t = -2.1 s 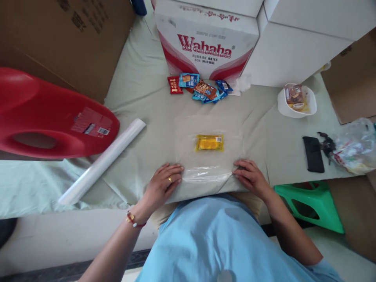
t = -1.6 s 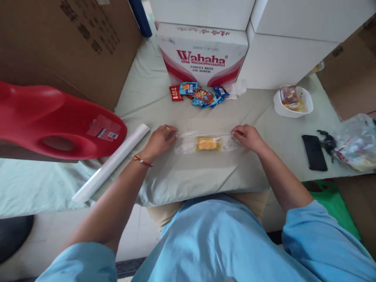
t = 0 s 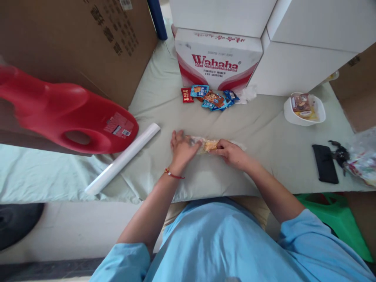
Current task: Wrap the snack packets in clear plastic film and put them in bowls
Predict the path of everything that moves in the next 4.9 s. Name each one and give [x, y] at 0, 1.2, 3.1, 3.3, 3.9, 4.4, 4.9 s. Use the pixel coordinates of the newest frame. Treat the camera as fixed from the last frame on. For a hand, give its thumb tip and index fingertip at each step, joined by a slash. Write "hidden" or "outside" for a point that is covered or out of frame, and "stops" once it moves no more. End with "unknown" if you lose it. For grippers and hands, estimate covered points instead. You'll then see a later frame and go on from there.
yellow snack packet: [211, 145] [205, 144] [312, 107] [316, 106] stops
clear plastic film sheet: [213, 145] [205, 144] [312, 109] hidden hidden hidden hidden
clear plastic film sheet: [249, 92] [249, 92] [249, 92] [249, 92] [248, 93] [248, 141] [233, 155]
left hand: [195, 140]/[193, 140] [216, 165]/[220, 155] [190, 176]/[194, 172] [188, 176]/[193, 172] [185, 175]/[189, 174] [203, 169]/[202, 166] [227, 151]/[223, 153]
right hand: [217, 153]/[209, 155] [209, 139]/[206, 140] [319, 103]/[314, 107] [334, 94]/[329, 91] [249, 98]/[250, 98] [247, 144]/[251, 149] [243, 158]/[244, 164]

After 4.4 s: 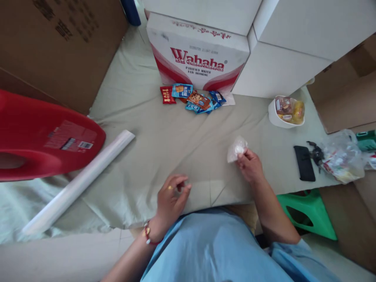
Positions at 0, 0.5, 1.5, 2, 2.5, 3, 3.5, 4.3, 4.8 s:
clear plastic film sheet: [237, 149] [222, 165] [217, 158] [213, 150] [223, 147] [228, 143] [246, 152] [230, 152] [221, 149]
left hand: [190, 184]/[189, 179] [215, 161]/[212, 162] [203, 151]/[203, 153] [202, 151]/[203, 150] [198, 149]/[195, 148] [198, 147]/[194, 149] [229, 159]/[224, 158] [214, 151]/[211, 151] [211, 150]/[207, 149]
right hand: [236, 152]/[239, 155] [233, 169]/[233, 173] [238, 158]/[235, 163] [243, 154]/[243, 153] [237, 154]/[238, 155] [242, 159]/[243, 159] [237, 169]/[236, 170] [271, 162]/[271, 161] [236, 156]/[235, 156]

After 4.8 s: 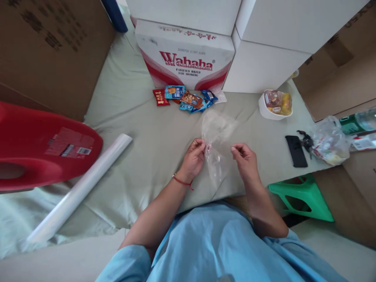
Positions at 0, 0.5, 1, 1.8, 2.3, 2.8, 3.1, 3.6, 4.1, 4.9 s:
clear plastic film sheet: [216, 143] [227, 156] [233, 148] [219, 150] [213, 149] [207, 152] [208, 150] [203, 151] stops
brown snack packet: [192, 99] [192, 99] [192, 99] [192, 99] [192, 99] [192, 99] [192, 99] [192, 99] [188, 99] [203, 148]
left hand: [207, 144]/[203, 145] [205, 153]/[206, 151] [215, 156]/[214, 151] [210, 148]/[207, 148] [187, 136]/[181, 139] [193, 144]/[195, 140] [196, 150]/[196, 138] [185, 151]/[183, 136] stops
right hand: [231, 148]/[231, 149] [241, 145]/[233, 144] [229, 155]/[227, 143] [230, 155]/[229, 152] [238, 141]/[239, 145] [228, 136]/[231, 139] [237, 133]/[234, 132] [230, 142]/[228, 134] [192, 104]/[188, 94] [215, 117]/[214, 115]

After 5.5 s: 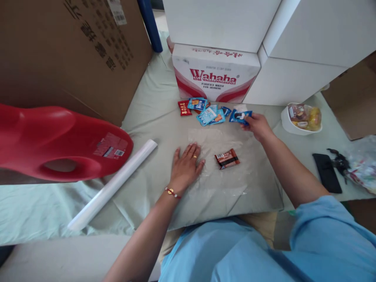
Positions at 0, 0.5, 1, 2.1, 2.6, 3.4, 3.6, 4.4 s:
clear plastic film sheet: [223, 161] [223, 161] [223, 161] [223, 161] [223, 161] [223, 161] [223, 161] [215, 153]
brown snack packet: [227, 159] [227, 159] [227, 159] [227, 159] [215, 157] stops
dark blue snack packet: [240, 117] [229, 155] [240, 147] [224, 160] [221, 154] [226, 158] stops
left hand: [203, 160]/[201, 147] [203, 161]/[202, 147] [203, 160]/[201, 147] [203, 160]/[202, 147] [203, 160]/[201, 148] [197, 171]/[200, 157] [192, 196]/[201, 185] [178, 150]/[179, 144]
right hand: [241, 116]/[241, 119] [234, 159]/[226, 146] [239, 154]/[236, 148] [227, 164]/[218, 154] [223, 161]/[217, 148] [237, 177]/[232, 165] [245, 194]/[240, 185] [236, 152]/[230, 150]

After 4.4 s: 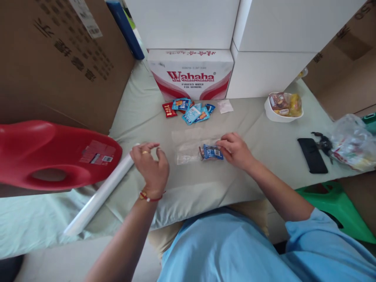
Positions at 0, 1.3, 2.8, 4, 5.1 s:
clear plastic film sheet: [199, 149] [203, 149] [211, 150] [189, 166] [226, 159]
brown snack packet: [201, 153] hidden hidden hidden [226, 160]
dark blue snack packet: [213, 152] [208, 150] [211, 152] [191, 168] [224, 157]
left hand: [162, 150]/[163, 144] [202, 164]/[210, 157] [210, 155]/[217, 154] [186, 162]/[185, 160] [205, 172]/[203, 170]
right hand: [220, 146]/[215, 145] [213, 157]/[206, 157] [224, 146]/[223, 140] [189, 160]/[187, 161] [236, 157]/[232, 152]

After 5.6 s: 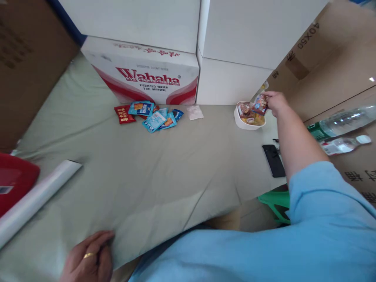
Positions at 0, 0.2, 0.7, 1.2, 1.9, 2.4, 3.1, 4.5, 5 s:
clear plastic film sheet: [260, 103] [250, 111] stops
brown snack packet: [260, 103] [250, 111] stops
roll of plastic film: [29, 210] [29, 210] outside [67, 218] [154, 218] [145, 203] [140, 209] [134, 222] [143, 215]
left hand: [106, 246]/[114, 236] [111, 246]/[120, 233] outside [44, 254]/[32, 246] [154, 261]/[152, 248] [140, 239]/[136, 238] [139, 247]/[134, 247] [139, 261]/[133, 257] [145, 254]/[142, 248]
right hand: [268, 98]/[260, 104] [253, 106]/[251, 109] [250, 119]/[246, 115] [211, 165]/[208, 162] [166, 179]/[164, 175] [158, 160]/[160, 161] [158, 161]/[158, 168] [155, 178]/[153, 174] [162, 177]/[159, 171]

